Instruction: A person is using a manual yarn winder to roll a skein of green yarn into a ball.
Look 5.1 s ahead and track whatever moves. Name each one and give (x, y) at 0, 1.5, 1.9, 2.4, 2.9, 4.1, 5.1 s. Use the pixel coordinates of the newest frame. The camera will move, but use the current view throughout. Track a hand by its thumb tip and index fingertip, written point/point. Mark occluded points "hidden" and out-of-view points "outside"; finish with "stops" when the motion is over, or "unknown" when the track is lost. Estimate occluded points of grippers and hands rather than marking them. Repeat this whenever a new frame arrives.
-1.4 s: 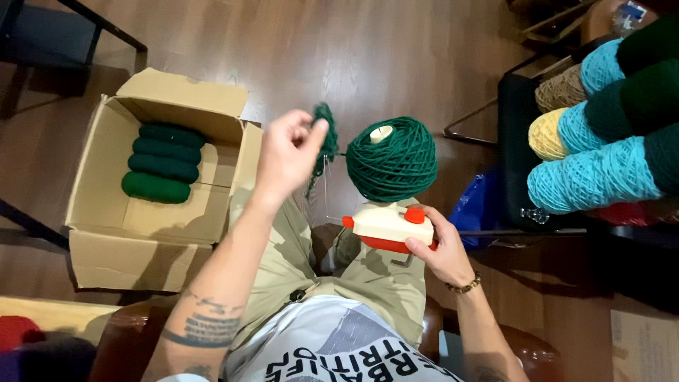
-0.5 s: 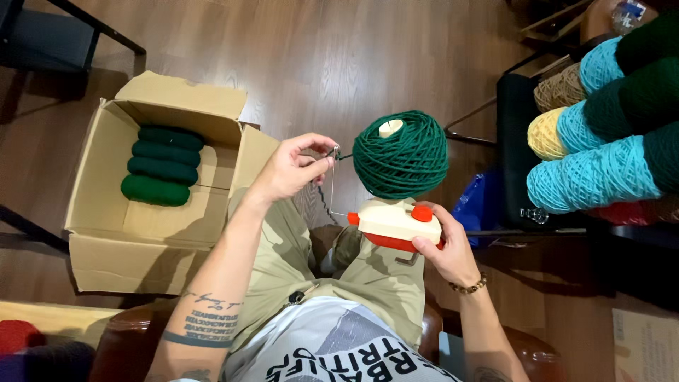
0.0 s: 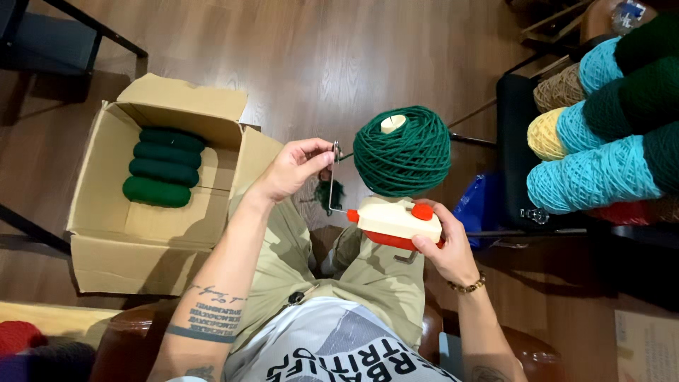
cream and red yarn winder: (397, 222) (411, 220) (411, 217) (430, 207) (454, 196) (454, 206) (450, 204)
green yarn ball: (401, 152) (424, 141) (424, 142) (463, 140) (503, 130) (498, 126) (495, 125)
left hand: (332, 157)/(340, 152) (347, 187)/(348, 172) (330, 176)/(332, 171) (310, 180)/(340, 152) (273, 161)/(279, 164) (331, 215)/(328, 196) (288, 191)/(295, 172)
right hand: (412, 238)/(414, 205) (428, 236)/(431, 196) (427, 231)/(430, 195) (446, 221)/(455, 197) (468, 213)/(478, 194) (468, 231)/(479, 190) (465, 227)/(479, 188)

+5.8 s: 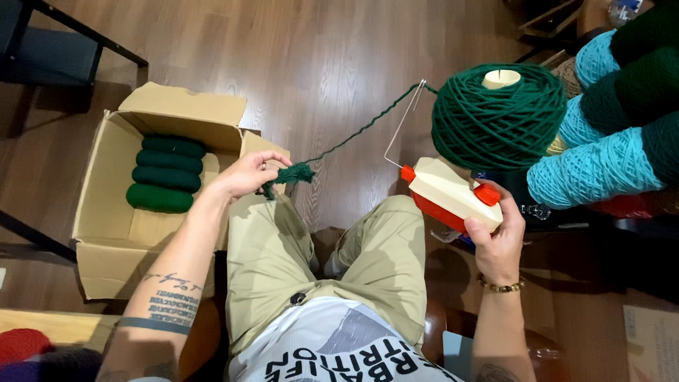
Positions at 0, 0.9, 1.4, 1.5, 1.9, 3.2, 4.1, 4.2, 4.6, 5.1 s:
cream and red yarn winder: (453, 195) (453, 194) (454, 196) (456, 197) (459, 195) (460, 198) (435, 201) (439, 201) (447, 198) (386, 198)
green yarn ball: (499, 117) (499, 115) (501, 116) (504, 118) (508, 116) (508, 120) (472, 122) (477, 123) (491, 119) (403, 119)
left hand: (272, 178)/(289, 165) (297, 178)/(293, 167) (285, 168)/(298, 156) (281, 160)/(292, 152) (277, 177)/(275, 160) (297, 111)/(306, 61) (282, 47)/(282, 42) unknown
right hand: (469, 218)/(484, 183) (468, 217)/(483, 181) (470, 218)/(485, 182) (472, 218)/(488, 183) (474, 217)/(489, 182) (475, 222)/(485, 187) (452, 225)/(462, 185) (457, 226)/(467, 186) (458, 224)/(473, 181) (400, 222)/(417, 173)

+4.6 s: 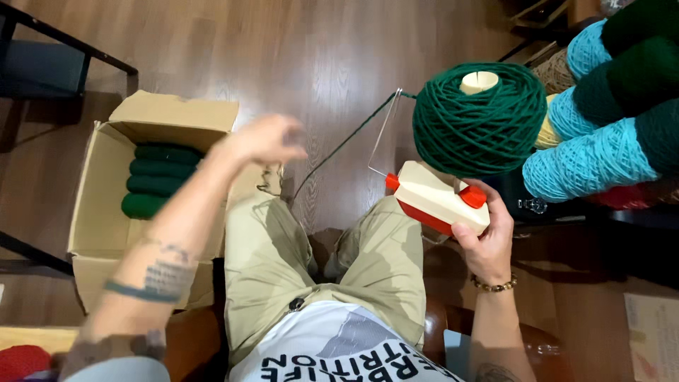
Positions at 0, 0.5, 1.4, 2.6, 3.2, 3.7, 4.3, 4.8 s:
cream and red yarn winder: (439, 199) (378, 202) (361, 207) (355, 201) (361, 198) (396, 204) (393, 210) (398, 210)
green yarn ball: (480, 118) (391, 122) (363, 129) (358, 126) (360, 113) (402, 115) (395, 128) (400, 125)
left hand: (308, 158)/(306, 141) (380, 203)/(357, 163) (364, 200)/(345, 174) (356, 189)/(337, 173) (363, 188)/(345, 170) (321, 150)/(301, 147) (241, 90)/(240, 87) (316, 142)/(324, 133)
right hand: (451, 226)/(465, 181) (392, 226)/(408, 175) (439, 177)/(435, 169) (428, 176)/(429, 162) (390, 225)/(407, 171) (408, 218)/(422, 178) (406, 226)/(420, 187) (411, 227)/(424, 185)

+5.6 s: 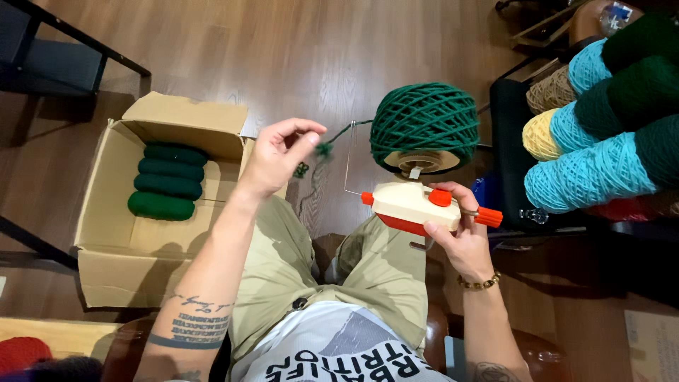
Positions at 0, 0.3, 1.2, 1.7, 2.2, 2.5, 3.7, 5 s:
cream and red yarn winder: (415, 208) (418, 209) (398, 207) (366, 201) (357, 199) (366, 214) (353, 216) (308, 200)
green yarn ball: (424, 125) (429, 124) (406, 122) (366, 123) (347, 127) (363, 143) (369, 155) (340, 143)
left hand: (318, 139)/(324, 129) (321, 157)/(327, 129) (386, 216)/(366, 177) (370, 196)/(345, 171) (357, 194)/(334, 175) (367, 208)/(344, 190) (365, 208)/(342, 182) (318, 193)/(297, 157)
right hand: (426, 223)/(442, 187) (428, 225)/(446, 187) (410, 225)/(427, 183) (439, 213)/(429, 204) (414, 209)/(407, 200) (425, 182)/(421, 174) (401, 187)/(417, 167) (421, 247)/(414, 243)

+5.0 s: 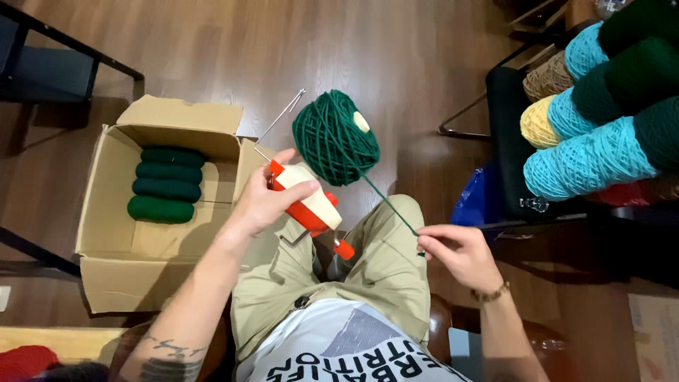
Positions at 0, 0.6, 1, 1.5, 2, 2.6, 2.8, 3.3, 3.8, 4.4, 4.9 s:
cream and red yarn winder: (306, 197) (317, 241) (328, 227) (334, 225) (330, 230) (320, 225) (324, 240) (329, 260) (328, 244) (335, 239) (336, 239)
green yarn ball: (335, 138) (376, 215) (374, 189) (371, 168) (366, 169) (358, 151) (375, 169) (385, 209) (360, 184) (366, 169) (365, 166)
left hand: (315, 190)/(292, 154) (335, 267)/(344, 215) (351, 250)/(346, 207) (359, 231)/(339, 181) (350, 231)/(331, 183) (335, 225)/(322, 174) (339, 244)/(333, 184) (346, 268)/(336, 217) (351, 249)/(331, 198) (352, 242)/(331, 193) (352, 241)/(331, 190)
right hand: (421, 240)/(414, 236) (387, 171)/(379, 166) (398, 164)/(386, 158) (403, 165)/(400, 159) (425, 158)/(428, 144) (395, 233)/(382, 243) (394, 221)/(384, 228) (365, 158)/(358, 161) (376, 157)/(359, 145) (405, 164)/(398, 157) (415, 170)/(409, 164)

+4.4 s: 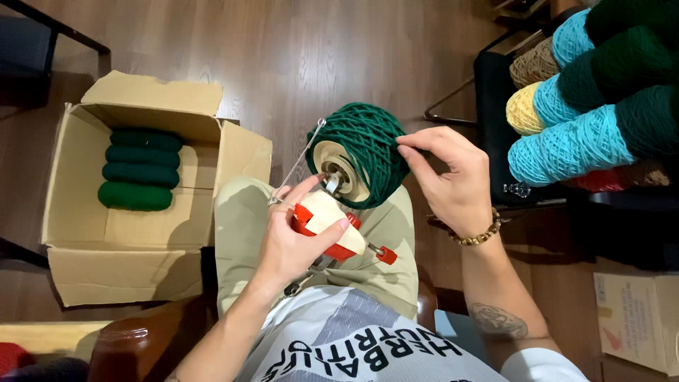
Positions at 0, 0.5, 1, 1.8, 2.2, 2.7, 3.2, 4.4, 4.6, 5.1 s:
green yarn ball: (361, 152) (361, 149) (361, 147) (361, 152) (364, 152) (364, 153) (361, 156) (351, 145) (355, 148) (362, 166)
left hand: (346, 228)/(323, 178) (346, 227)/(323, 174) (346, 230)/(322, 175) (345, 237)/(321, 182) (346, 236)/(322, 182) (345, 237)/(321, 183) (348, 234)/(323, 178) (343, 226)/(319, 171) (342, 231)/(313, 169) (336, 248)/(311, 178)
right hand: (402, 147)/(395, 140) (412, 153)/(407, 148) (409, 157)/(404, 149) (415, 156)/(406, 173) (414, 153)/(413, 150) (411, 161)/(407, 160) (418, 162)/(425, 152) (389, 172)/(384, 167) (391, 178)/(371, 165) (391, 198)/(378, 154)

